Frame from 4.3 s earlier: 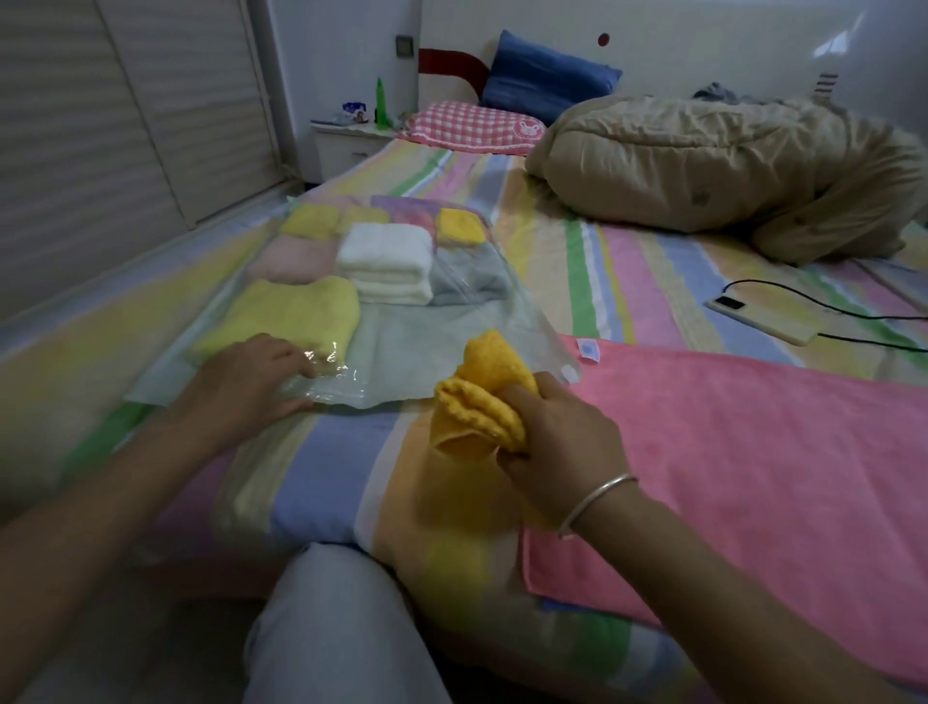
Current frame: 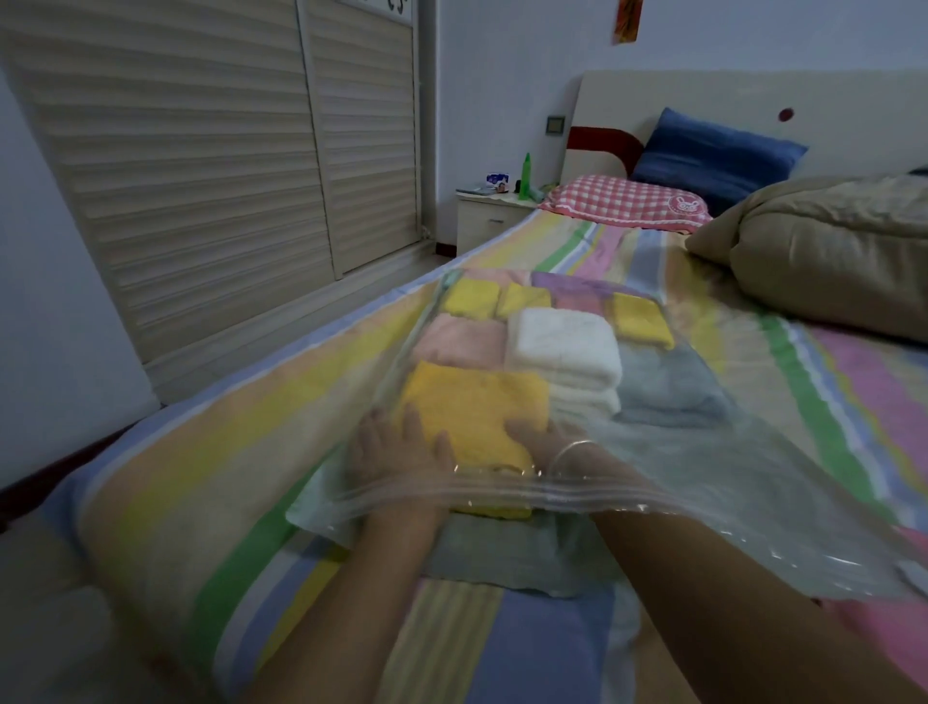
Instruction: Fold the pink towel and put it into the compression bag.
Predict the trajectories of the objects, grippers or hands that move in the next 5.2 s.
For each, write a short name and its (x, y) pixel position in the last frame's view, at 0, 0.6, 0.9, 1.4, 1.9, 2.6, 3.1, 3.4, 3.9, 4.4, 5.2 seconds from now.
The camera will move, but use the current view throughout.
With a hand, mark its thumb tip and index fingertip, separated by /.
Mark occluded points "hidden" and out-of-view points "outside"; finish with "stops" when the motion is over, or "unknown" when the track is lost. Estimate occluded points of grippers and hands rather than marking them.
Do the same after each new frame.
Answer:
yellow towel: (473, 414) (495, 437) stops
pink bunny-print towel: (887, 617) (887, 617) (887, 617) outside outside outside outside outside outside outside outside
clear plastic compression bag: (558, 428) (539, 424) (539, 424) (539, 424) (539, 424) (539, 424) (539, 424) (539, 424) (563, 428) (617, 472) (726, 508)
left hand: (442, 434)/(413, 431) outside/(724, 636) outside outside outside outside outside outside (755, 653)/(716, 584) outside outside
right hand: (509, 416)/(528, 425) (724, 637)/(696, 611) outside outside outside unknown

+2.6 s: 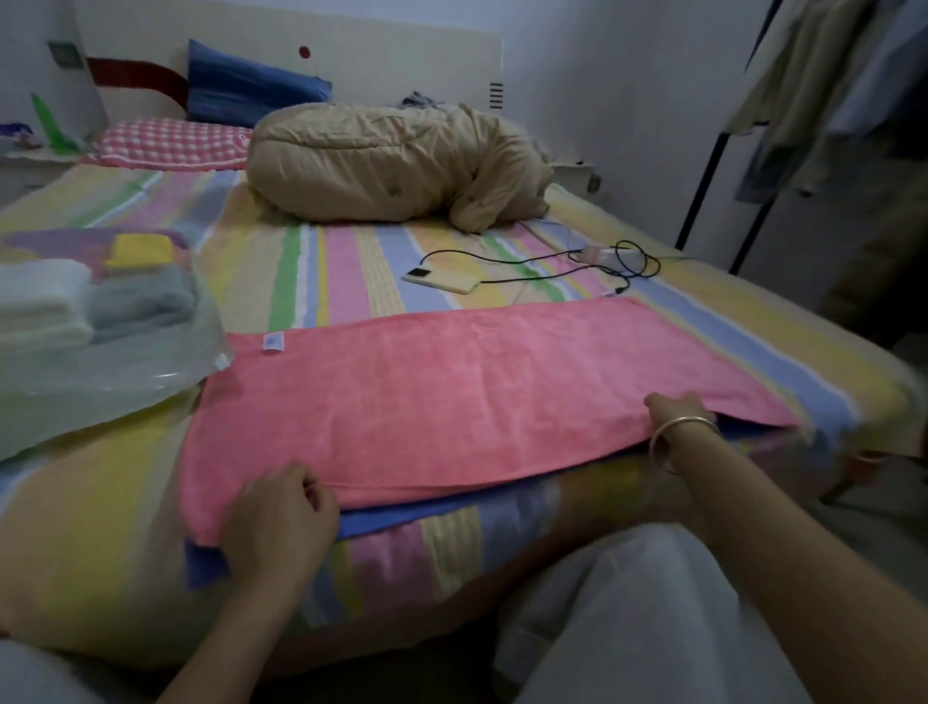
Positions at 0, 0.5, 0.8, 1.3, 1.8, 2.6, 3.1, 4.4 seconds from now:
pink bunny-print towel: (478, 399) (395, 412) (411, 414) (412, 418) (417, 417) (410, 451) (392, 451) (366, 427)
clear plastic compression bag: (102, 334) (102, 334) (102, 334) outside outside outside stops
left hand: (315, 493)/(308, 507) (306, 524)/(323, 506) (261, 463)/(278, 445) (167, 439)/(144, 414) (134, 457)/(140, 451) (289, 435)/(261, 460) (201, 474)/(166, 524) (385, 533)/(372, 455)
right hand: (651, 399)/(684, 400) (455, 489)/(452, 472) (436, 433)/(440, 412) (353, 492)/(334, 468) (331, 433)/(308, 441) (324, 318)/(334, 317) (235, 312)/(246, 316) (459, 495)/(460, 437)

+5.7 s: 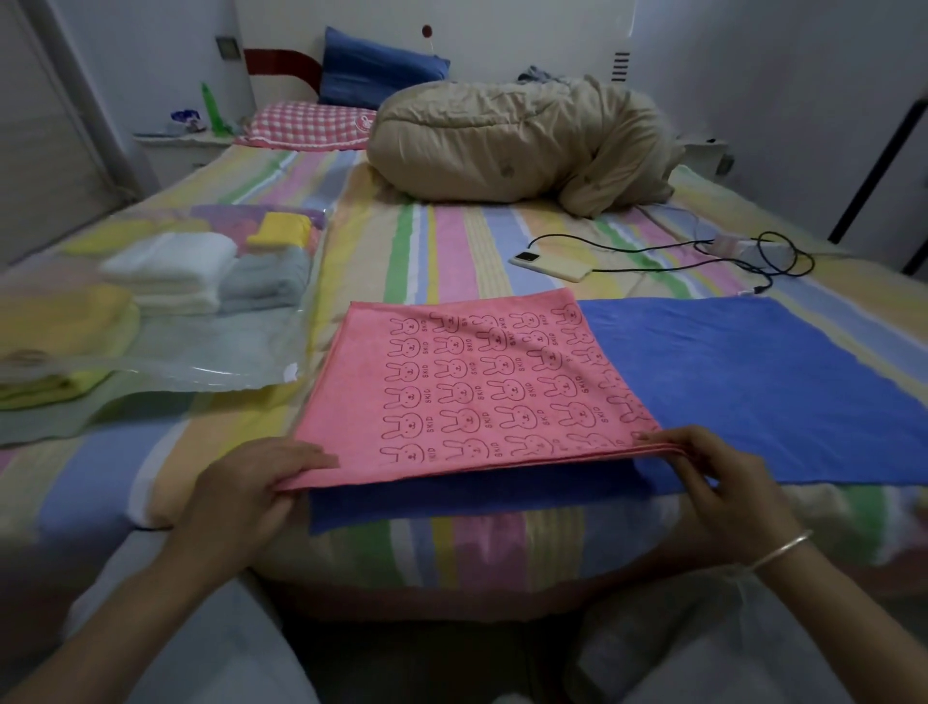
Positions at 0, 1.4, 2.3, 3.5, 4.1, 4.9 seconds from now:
pink bunny-print towel: (471, 389) (484, 380) (475, 375) (426, 396) (414, 403) (440, 402)
left hand: (295, 486)/(330, 461) (349, 322)/(351, 295) (441, 364)/(414, 336) (351, 370)/(377, 388) (354, 390)/(340, 362) (449, 407)/(458, 381)
right hand: (667, 452)/(649, 433) (575, 312)/(586, 320) (591, 339)/(605, 364) (363, 386)/(371, 361) (454, 379)/(486, 370) (469, 388)/(441, 377)

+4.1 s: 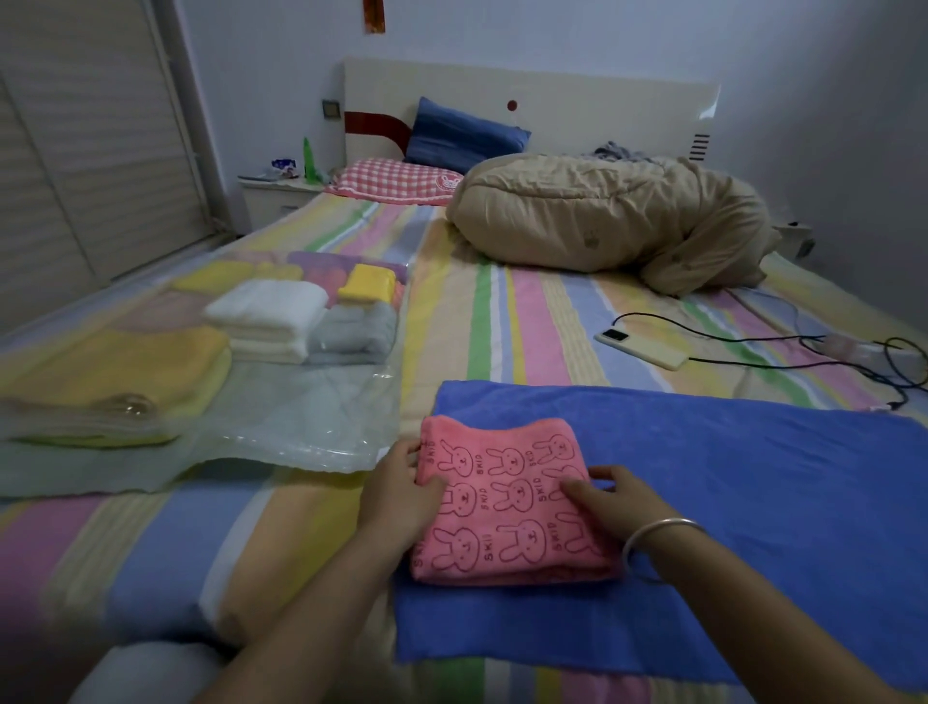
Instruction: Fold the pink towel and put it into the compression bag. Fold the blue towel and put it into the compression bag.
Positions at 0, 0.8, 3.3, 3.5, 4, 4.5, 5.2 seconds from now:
pink bunny-print towel: (508, 501) (543, 509) hidden hidden (297, 389) (324, 388) (321, 413)
clear plastic compression bag: (232, 363) (232, 363) (273, 378) (268, 372) (267, 381) (267, 381) (265, 393)
left hand: (445, 477)/(431, 441) (559, 520)/(559, 482) (213, 392)/(217, 386) (203, 415)/(216, 391) (333, 469)/(342, 419) (304, 416)/(301, 385) (404, 453)/(411, 405)
right hand: (558, 481)/(587, 470) (582, 499)/(546, 479) unknown

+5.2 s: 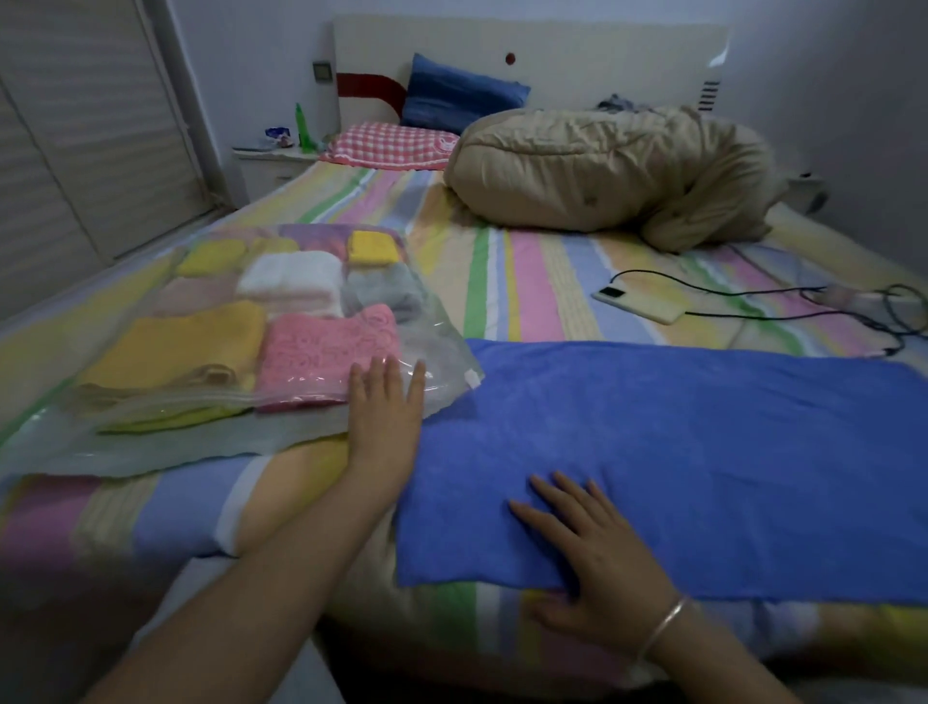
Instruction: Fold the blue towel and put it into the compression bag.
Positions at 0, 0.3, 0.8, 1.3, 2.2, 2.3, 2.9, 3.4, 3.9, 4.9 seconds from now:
blue bunny-print towel: (674, 464) (674, 464) (674, 464) (649, 465) (633, 469) (627, 462) (592, 469) (582, 471) (582, 473) (567, 464)
clear plastic compression bag: (261, 348) (238, 346) (275, 346) stops
left hand: (400, 407)/(406, 362) (345, 438)/(349, 434) (574, 533)/(599, 494) (792, 563)/(759, 509) (596, 441)/(604, 441) (608, 458)/(590, 435) (506, 484)/(491, 454) (503, 464)/(505, 477) (504, 473)/(502, 486) (415, 483)/(406, 508)
right hand: (530, 612)/(513, 504) (523, 560)/(513, 507) (624, 551)/(618, 525) outside (678, 565)/(651, 523) (668, 556)/(641, 515) (556, 370)/(537, 363) (550, 339)/(574, 320) (554, 341)/(575, 343) (463, 345)/(476, 316)

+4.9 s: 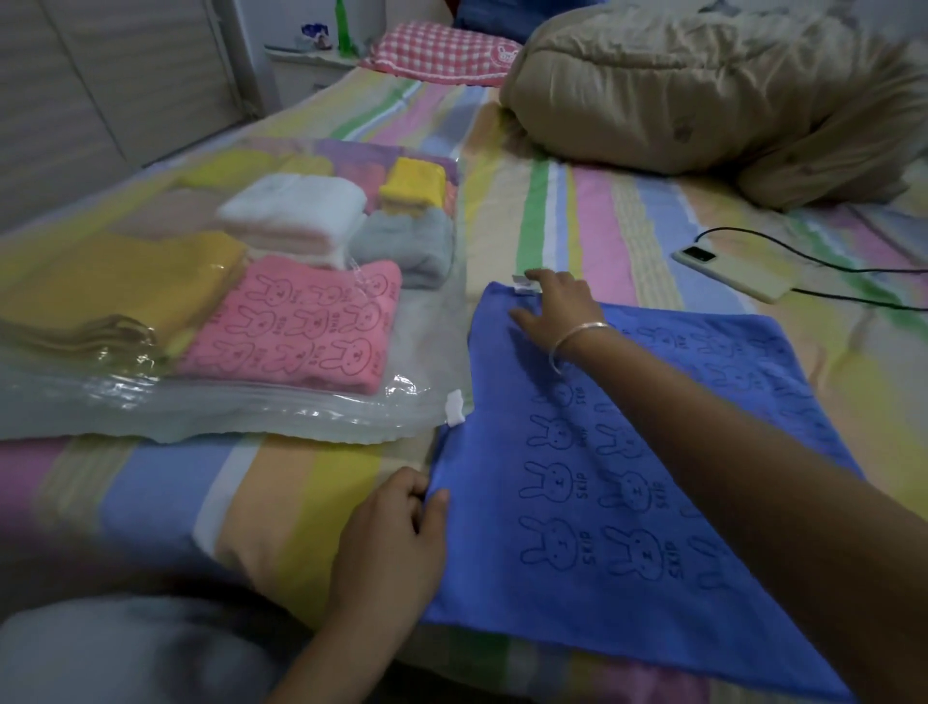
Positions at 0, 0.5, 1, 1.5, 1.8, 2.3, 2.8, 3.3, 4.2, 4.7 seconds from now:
blue bunny-print towel: (638, 479) (646, 478) (672, 489) (690, 481) (723, 496) (744, 594) (642, 468) (634, 472) (703, 488) (609, 476)
left hand: (443, 480)/(430, 510) (697, 700)/(691, 603) (558, 619)/(606, 563) (434, 557)/(472, 537) (443, 541)/(508, 555) (462, 492)/(474, 533) (488, 341)/(476, 351) (484, 348)/(473, 333) (650, 402)/(686, 403) (572, 426)/(563, 421)
right hand: (512, 305)/(532, 270) (831, 567)/(812, 499) outside/(880, 594) outside outside outside (862, 407)/(852, 417) (826, 450)/(865, 512) (893, 366)/(885, 385) (708, 453)/(705, 443)

